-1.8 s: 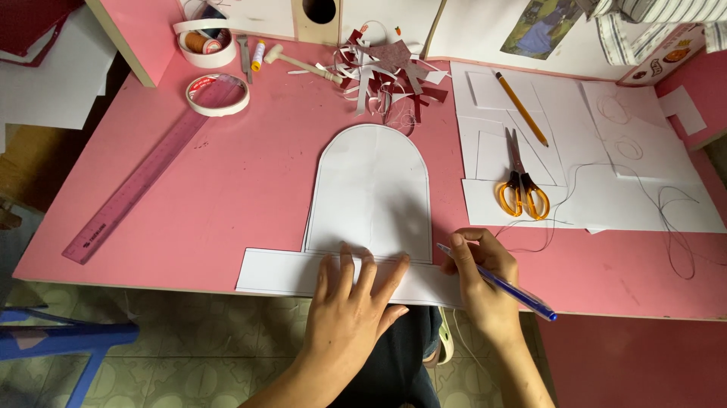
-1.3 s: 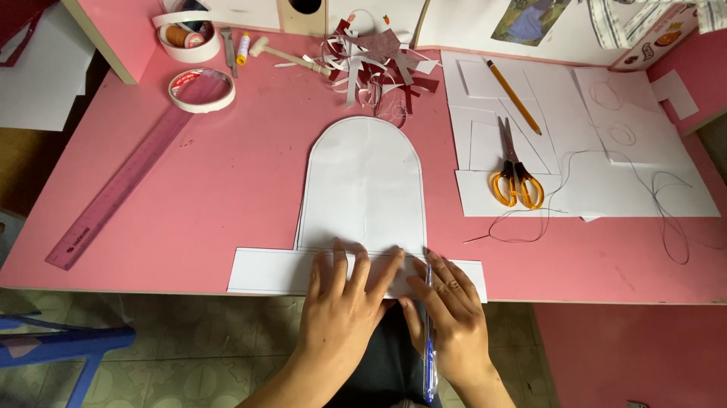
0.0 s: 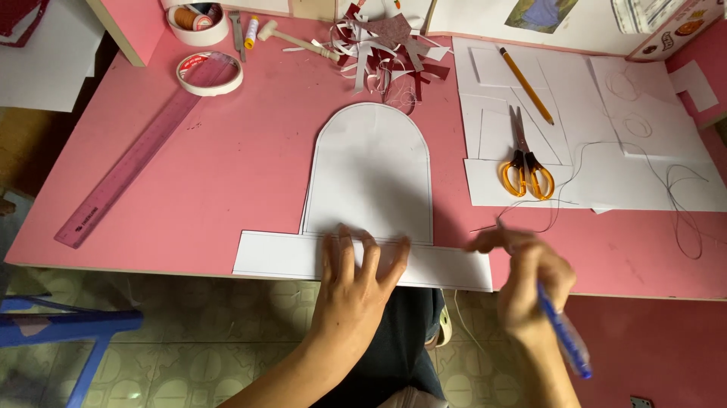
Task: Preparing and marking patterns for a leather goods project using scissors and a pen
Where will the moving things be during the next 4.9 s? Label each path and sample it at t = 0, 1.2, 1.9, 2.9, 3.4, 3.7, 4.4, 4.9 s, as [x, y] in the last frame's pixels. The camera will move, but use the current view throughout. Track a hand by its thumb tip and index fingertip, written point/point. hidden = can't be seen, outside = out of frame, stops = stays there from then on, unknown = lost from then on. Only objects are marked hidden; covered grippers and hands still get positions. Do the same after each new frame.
blue ballpoint pen: [548, 304] [505, 242] [501, 242] [362, 205] [351, 205] stops
left hand: [373, 267]/[403, 238] [372, 271]/[406, 238] [369, 272]/[406, 237] [381, 271]/[392, 242] [375, 275]/[391, 244] [375, 274]/[392, 248] [378, 276]/[392, 250] [373, 270]/[388, 246]
right hand: [511, 245]/[480, 244] [444, 223]/[463, 246] [443, 229]/[460, 249] [296, 213]/[319, 216] [299, 213]/[316, 227] stops

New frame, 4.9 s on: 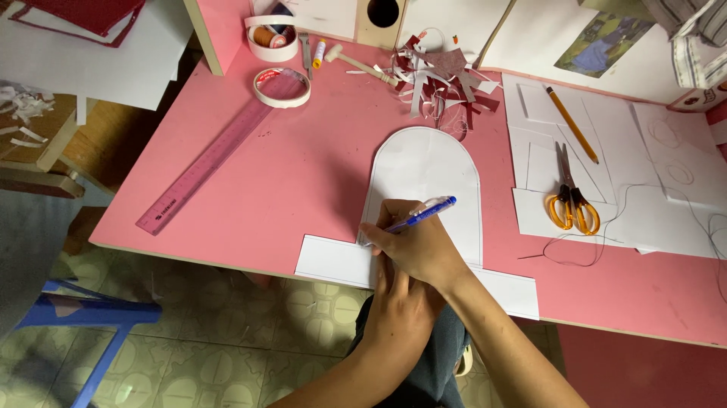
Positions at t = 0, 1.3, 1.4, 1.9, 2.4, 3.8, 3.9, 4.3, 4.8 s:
blue ballpoint pen: [411, 221] [639, 209] [634, 204] [614, 161] stops
long white pattern strip: [415, 278] [412, 274] [411, 271] [411, 270] [413, 273] [480, 339] [479, 339] [460, 361] [457, 360]
needle with long dark thread: [652, 188] [652, 188] [652, 188] [652, 188] [653, 198] [657, 257] stops
left hand: [427, 286]/[444, 264] [430, 296]/[465, 259] [429, 295]/[464, 258] [426, 294]/[460, 255] [436, 300]/[466, 257] [500, 314]/[477, 329] [499, 320]/[489, 316] [489, 324]/[478, 325] [491, 324]/[477, 325]
right hand: [365, 229]/[385, 242] [672, 241]/[659, 206] [661, 226]/[658, 198] [576, 219]/[569, 205] [556, 254]/[546, 242] [509, 322]/[488, 323] [506, 325]/[485, 327] [494, 332]/[479, 331] [495, 330]/[478, 332]

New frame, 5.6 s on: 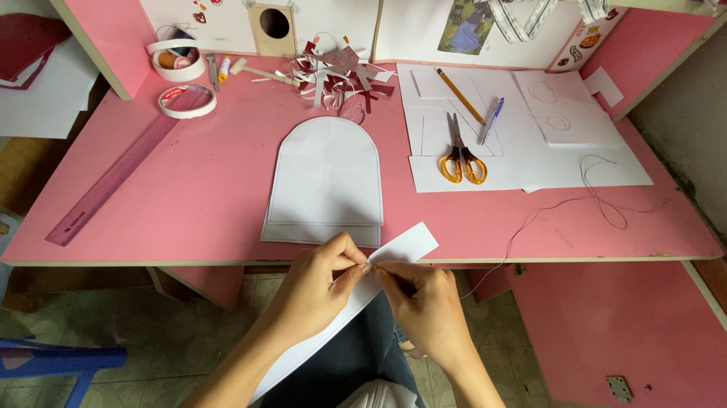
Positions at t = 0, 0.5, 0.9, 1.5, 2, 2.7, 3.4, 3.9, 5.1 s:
long white pattern strip: [350, 304] [381, 285] [399, 260] [369, 275] [362, 285] [358, 288] [365, 294] [367, 295] [439, 284]
arch-shaped white pattern piece with dark red back: [326, 172] [326, 172] [326, 172] [315, 169] [316, 164] [316, 157] [312, 246] [321, 264] [305, 344]
needle with long dark thread: [557, 205] [565, 205] [575, 197] [579, 201] [590, 205] [579, 216] [580, 226] [581, 229] [589, 234]
left hand: [367, 266]/[360, 273] [381, 272]/[379, 274] [384, 274]/[406, 258] [295, 199]/[271, 176] [273, 193]/[264, 154] [288, 206]/[283, 185] [269, 249]/[261, 239] [276, 261]/[280, 261] [295, 279]/[284, 260]
right hand: [380, 274]/[369, 275] [400, 271]/[392, 283] [407, 260]/[402, 280] [413, 257]/[401, 263] [411, 271]/[398, 276] [407, 276]/[393, 279] [413, 294]/[397, 295] [416, 296]/[399, 292] [414, 304]/[396, 316]

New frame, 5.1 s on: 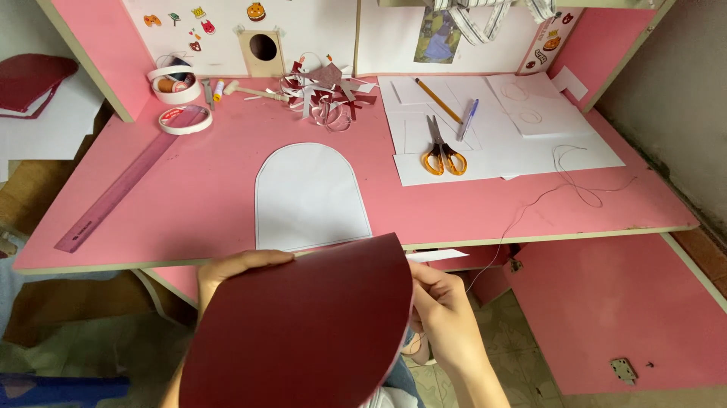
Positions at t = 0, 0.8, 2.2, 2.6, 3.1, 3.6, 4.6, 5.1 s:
long white pattern strip: [420, 257] [377, 249] hidden [343, 327] [372, 221] [330, 185] [334, 141] [334, 141]
arch-shaped white pattern piece with dark red back: [301, 329] [262, 255] [350, 239] [377, 233] [297, 125] [291, 122] [225, 82] [225, 82]
needle with long dark thread: [545, 193] [548, 193] [455, 331] [448, 315] [439, 292] [429, 268] [438, 231] [409, 143]
left hand: [287, 264]/[277, 247] [302, 275]/[288, 258] [351, 263]/[357, 251] [357, 282]/[351, 287] [285, 179]/[257, 191] [267, 165]/[277, 161] [415, 155]/[416, 139] [403, 123]/[406, 134]
right hand: [400, 278]/[383, 290] [411, 260]/[396, 265] [414, 266]/[406, 262] [425, 269]/[423, 276] [400, 250]/[400, 262] [423, 196]/[413, 192] [441, 147]/[433, 144] [420, 155]/[409, 165]

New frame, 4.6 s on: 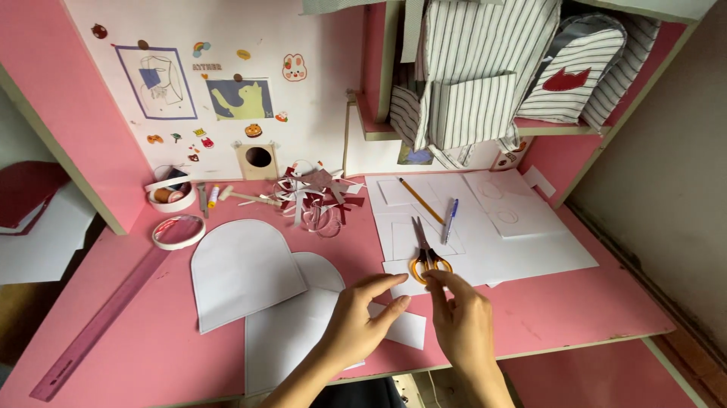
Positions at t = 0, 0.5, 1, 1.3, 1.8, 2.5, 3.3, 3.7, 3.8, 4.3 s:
needle with long dark thread: [434, 374] [401, 282] [347, 297] [345, 205] [353, 221] [365, 248] [364, 221] [355, 243] [464, 232] [455, 244]
left hand: [408, 299]/[408, 277] [395, 267]/[398, 275] [255, 244]/[256, 250] [195, 197]/[202, 204] [179, 162]/[179, 167] [347, 232]/[345, 240] [246, 230]/[248, 234] [296, 214]/[300, 218] [350, 207]/[353, 204] [329, 296]/[335, 270]
right hand: [431, 282]/[423, 277] [411, 291]/[401, 297] [441, 310]/[432, 314] [484, 200]/[478, 202] [549, 186]/[545, 191] [326, 284]/[326, 293] unknown

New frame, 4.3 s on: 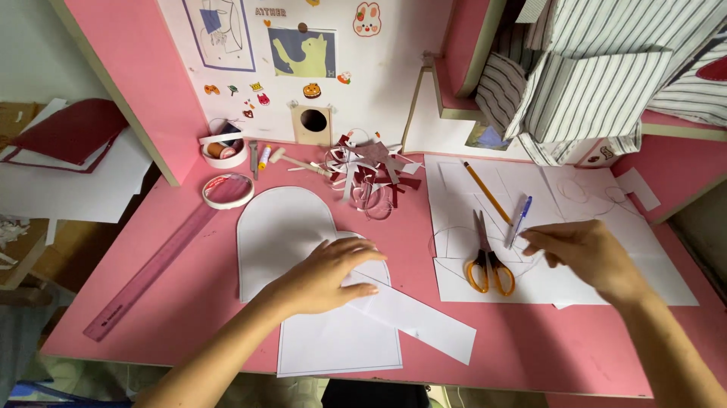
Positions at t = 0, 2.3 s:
long white pattern strip: [386, 304] [392, 331]
arch-shaped white pattern piece with dark red back: [284, 240] [332, 293]
needle with long dark thread: [525, 255] [568, 285]
left hand: [375, 292]/[385, 263] [314, 360]/[340, 332]
right hand: [528, 237]/[520, 242] outside/[645, 389]

